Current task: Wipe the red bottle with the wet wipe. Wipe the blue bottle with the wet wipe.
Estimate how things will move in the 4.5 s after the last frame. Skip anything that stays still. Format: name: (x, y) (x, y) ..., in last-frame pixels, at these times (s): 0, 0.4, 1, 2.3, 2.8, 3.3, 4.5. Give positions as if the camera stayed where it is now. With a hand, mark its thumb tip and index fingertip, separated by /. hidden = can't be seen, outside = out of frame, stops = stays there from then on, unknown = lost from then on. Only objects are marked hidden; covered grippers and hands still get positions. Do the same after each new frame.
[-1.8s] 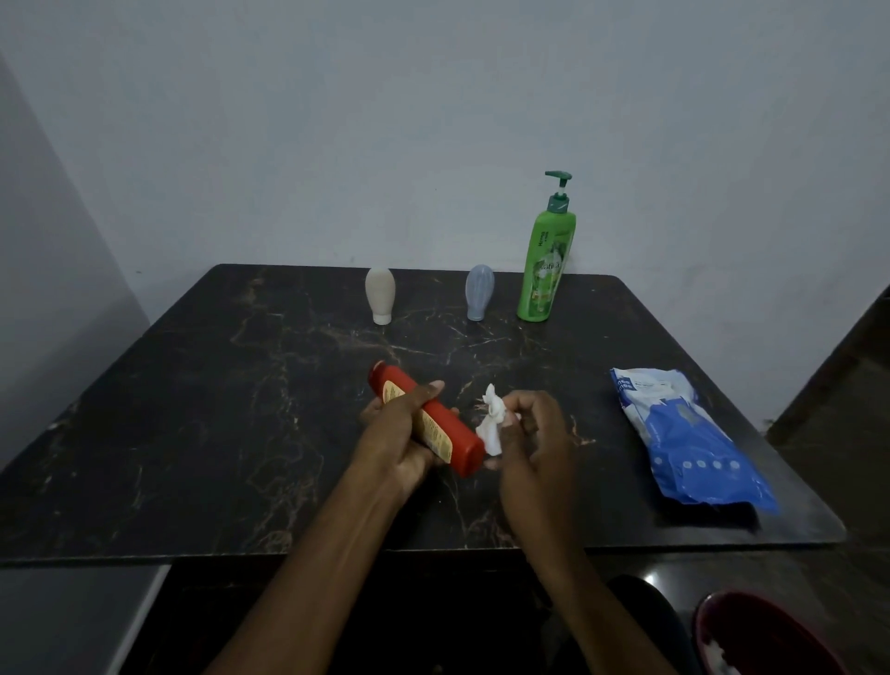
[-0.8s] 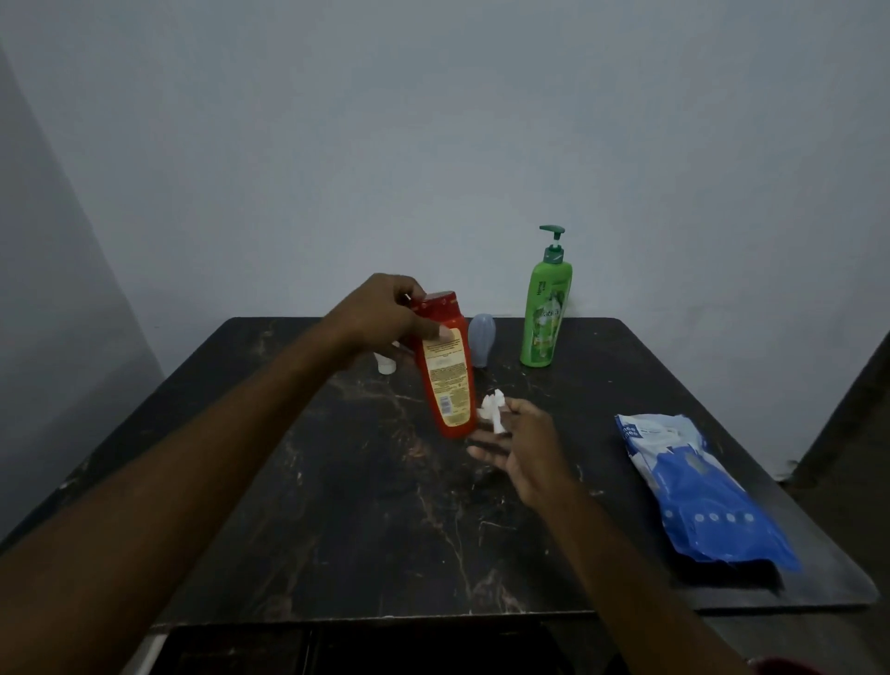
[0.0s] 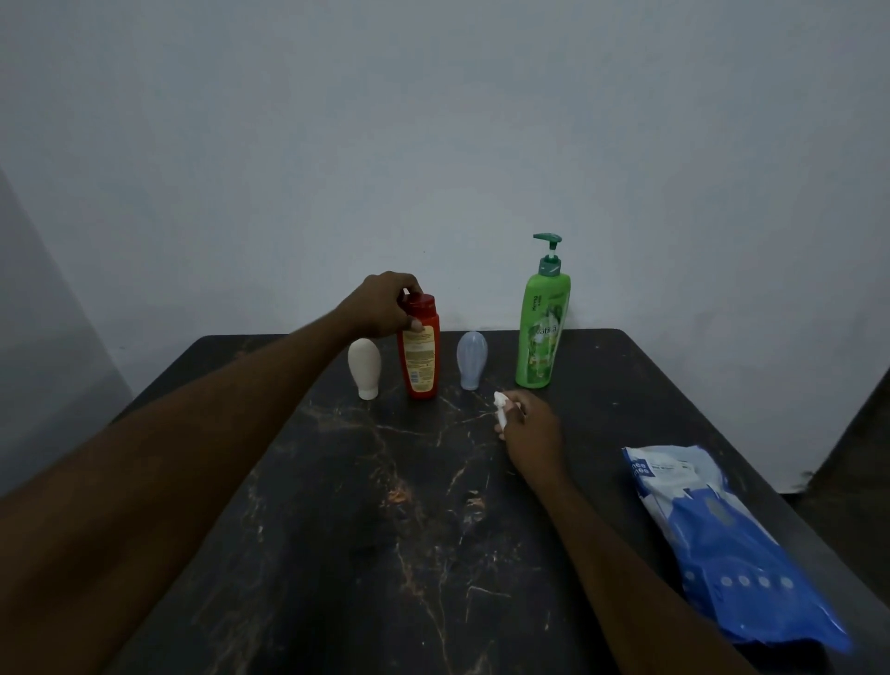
small blue bottle: (471, 359) (471, 359) (471, 359) (486, 378) (448, 459) (469, 517) (469, 505)
white wet wipe: (501, 411) (501, 410) (501, 409) (514, 403) (522, 411) (506, 498) (517, 504)
left hand: (420, 327)/(417, 297) (423, 321)/(420, 294) (425, 323)/(421, 286) (478, 363)/(489, 344) (451, 416)/(459, 409) (487, 465)/(477, 465) (449, 533)/(442, 495)
right hand: (509, 401)/(501, 393) (508, 401)/(501, 394) (507, 402)/(500, 394) (522, 398)/(515, 386) (527, 416)/(517, 396) (480, 497)/(484, 474) (516, 491)/(520, 477)

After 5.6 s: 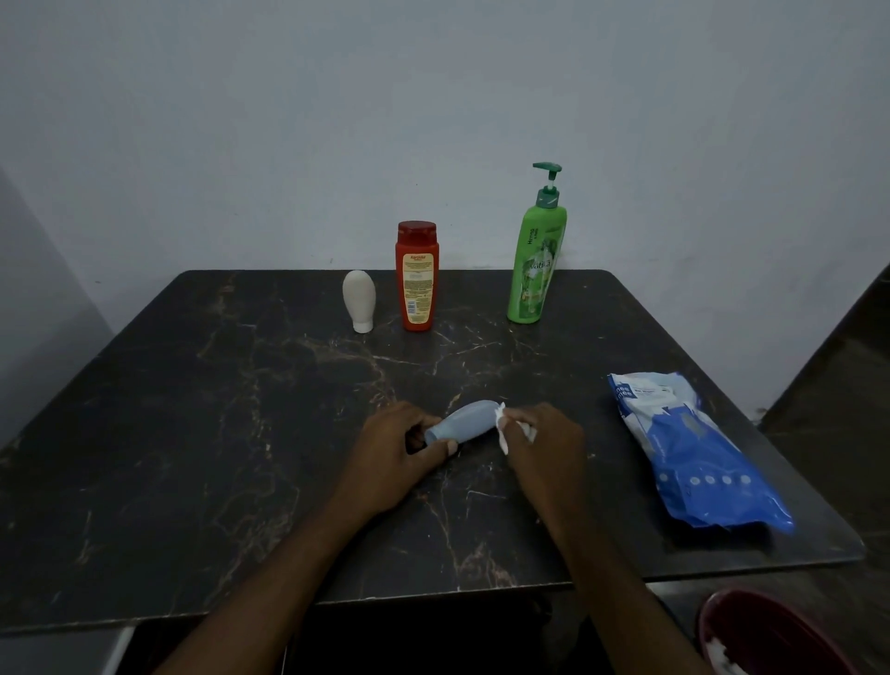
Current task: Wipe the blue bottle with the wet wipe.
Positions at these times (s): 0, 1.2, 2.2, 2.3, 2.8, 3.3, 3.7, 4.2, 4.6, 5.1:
white wet wipe: (508, 427) (511, 429) (481, 440) (505, 429) (504, 437) (511, 424) (492, 422) (484, 415) hidden hidden
left hand: (453, 440)/(444, 420) (447, 458)/(442, 425) (452, 454)/(446, 424) (451, 453)/(445, 422) (450, 456)/(442, 426) (452, 458)/(444, 429) (449, 458)/(449, 428) (448, 455)/(451, 431) (439, 447)/(449, 419) (450, 437)/(442, 397)
right hand: (513, 418)/(508, 422) (503, 424)/(507, 429) (475, 422)/(466, 412) (509, 413)/(504, 410) (513, 419)/(509, 424) (515, 410)/(507, 402) (494, 419)/(483, 399) (494, 418)/(482, 405) unknown

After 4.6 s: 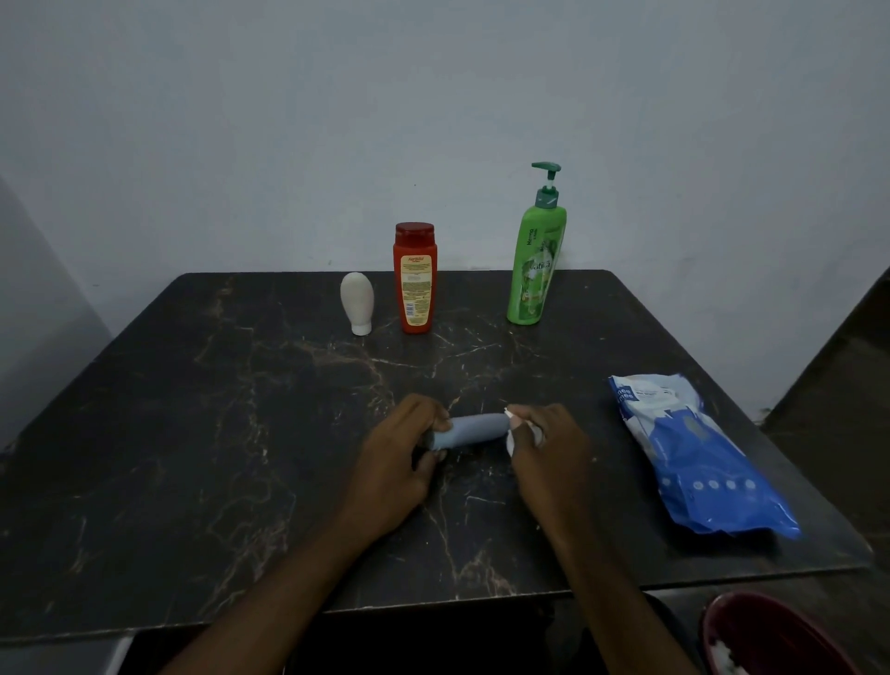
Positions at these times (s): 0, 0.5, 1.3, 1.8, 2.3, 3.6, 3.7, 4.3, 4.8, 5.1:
small blue bottle: (470, 430) (464, 428) (464, 431) (460, 426) (462, 428) (453, 428) (454, 429) (462, 430) (441, 440) (469, 434)
white wet wipe: hidden hidden (510, 436) (491, 441) (505, 436) (470, 445) (475, 441) (484, 439) (460, 449) hidden
left hand: (437, 452)/(447, 424) (448, 442)/(441, 402) (447, 452)/(441, 410) (449, 447)/(445, 414) (448, 450)/(446, 414) (452, 444)/(448, 421) (449, 443)/(446, 415) (453, 449)/(450, 423) stops

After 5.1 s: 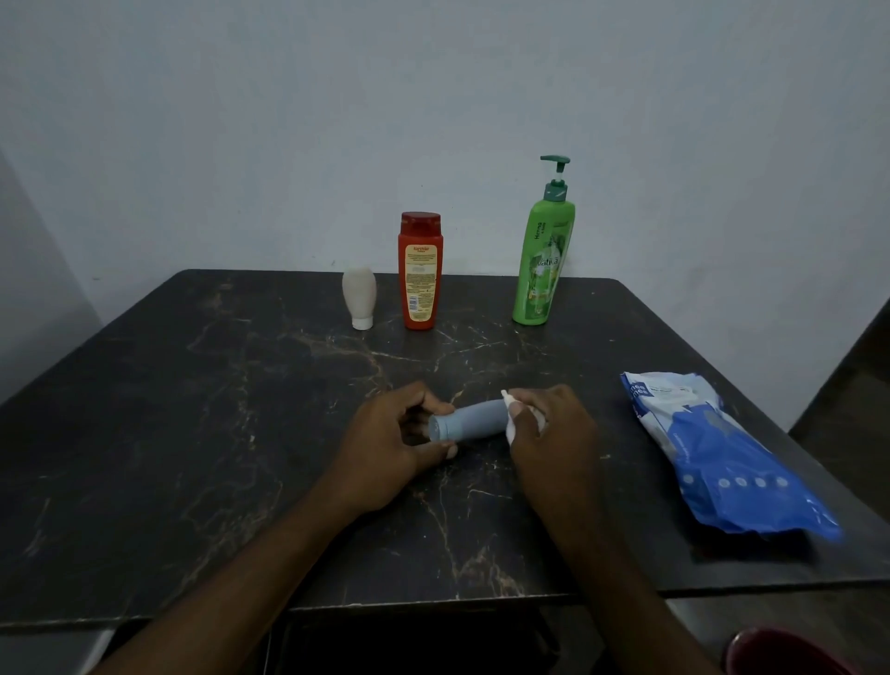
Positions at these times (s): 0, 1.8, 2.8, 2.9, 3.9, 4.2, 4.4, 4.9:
small blue bottle: (473, 420) (474, 413) (475, 394) (472, 391) (478, 397) (484, 403) (480, 402) (471, 407)
white wet wipe: hidden (520, 416) (504, 418) (493, 424) (510, 419) (532, 410) (529, 411) (523, 409)
left hand: (452, 449)/(450, 411) (446, 439)/(437, 403) (460, 435)/(439, 419) (461, 434)/(438, 419) (467, 444)/(443, 422) (460, 442)/(448, 418) (453, 432)/(447, 410) (431, 415)/(436, 388)

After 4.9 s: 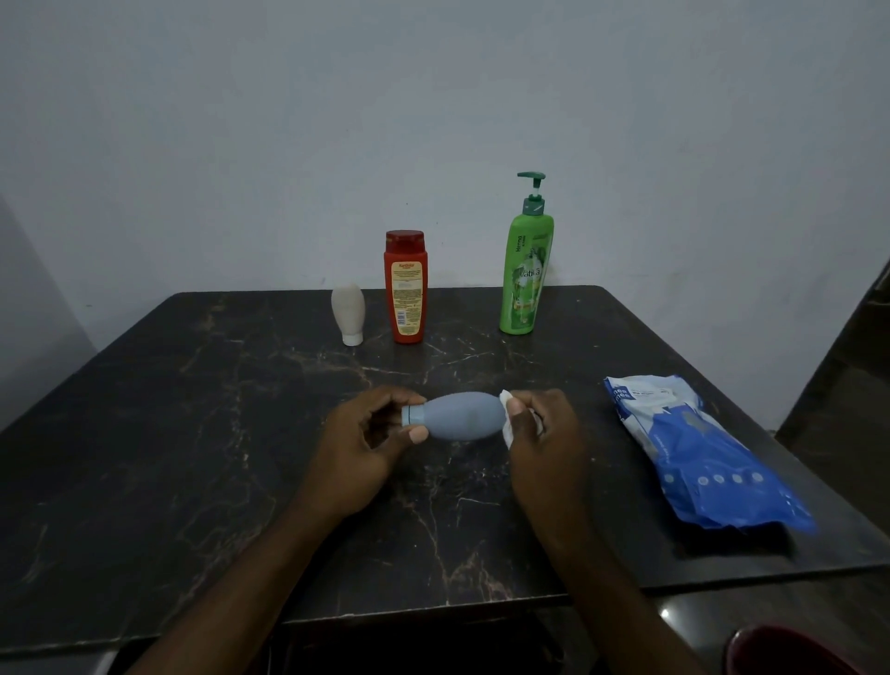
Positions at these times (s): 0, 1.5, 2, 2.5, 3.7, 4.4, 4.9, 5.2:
small blue bottle: (458, 416) (432, 424) (430, 439) (435, 433) (456, 452) (438, 420) (428, 415) (421, 423)
white wet wipe: (508, 416) (465, 459) (458, 427) (470, 421) (492, 429) (488, 427) (469, 440) (491, 426)
left hand: (419, 425)/(423, 399) (453, 449)/(443, 381) (457, 453)/(453, 424) (452, 446)/(445, 425) (452, 464)/(454, 448) (456, 434)/(439, 421) (444, 430)/(426, 418) (437, 443)/(433, 423)
right hand: (521, 402)/(516, 400) (456, 432)/(454, 437) (472, 428)/(457, 420) (478, 439)/(468, 430) (472, 419)/(465, 421) (480, 421)/(458, 402) (470, 421)/(456, 415) (491, 418)/(485, 394)

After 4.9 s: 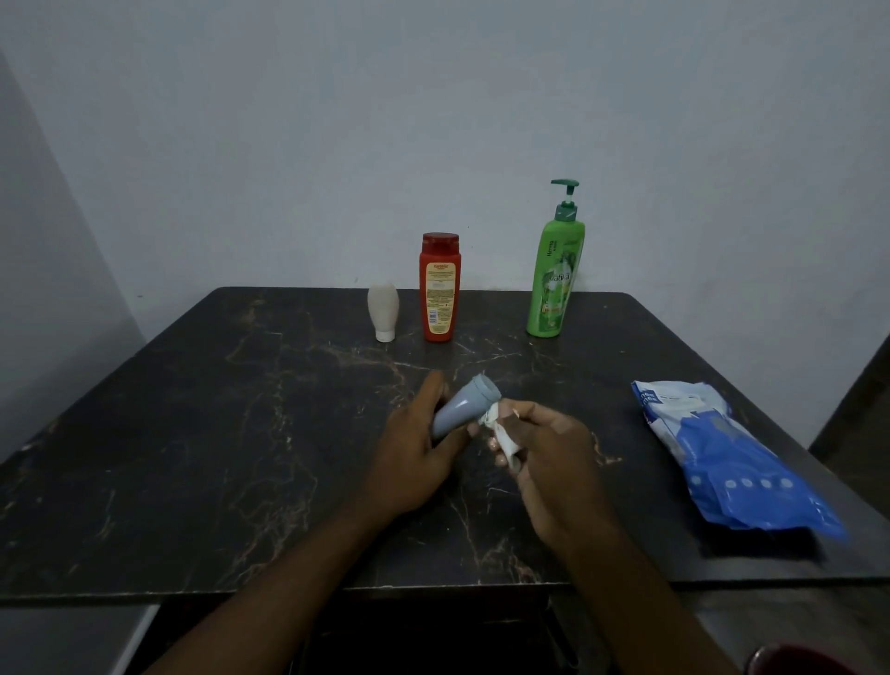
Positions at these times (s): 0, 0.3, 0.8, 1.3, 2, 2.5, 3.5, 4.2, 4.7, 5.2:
small blue bottle: (463, 408) (455, 415) (459, 430) (459, 431) (460, 435) (466, 430) (469, 437) (458, 412) (483, 343) (508, 299)
white wet wipe: (502, 433) (524, 420) (522, 438) (526, 437) (513, 433) (520, 473) (518, 445) (523, 446) (541, 380) (546, 353)
left hand: (477, 423)/(461, 411) (469, 435)/(466, 416) (474, 447)/(482, 436) (475, 451)/(481, 441) (470, 452)/(480, 441) (476, 444)/(470, 435) (477, 453)/(476, 446) (470, 424)/(453, 394) (476, 340)/(483, 311) (509, 290)/(515, 266)
right hand: (503, 415)/(491, 408) (525, 412)/(519, 390) (502, 418)/(496, 412) (505, 419)/(499, 416) (499, 407)/(492, 406) (510, 440)/(502, 444) (509, 424)/(502, 412) (511, 423)/(505, 416) (538, 373)/(530, 365) (547, 348)/(542, 339)

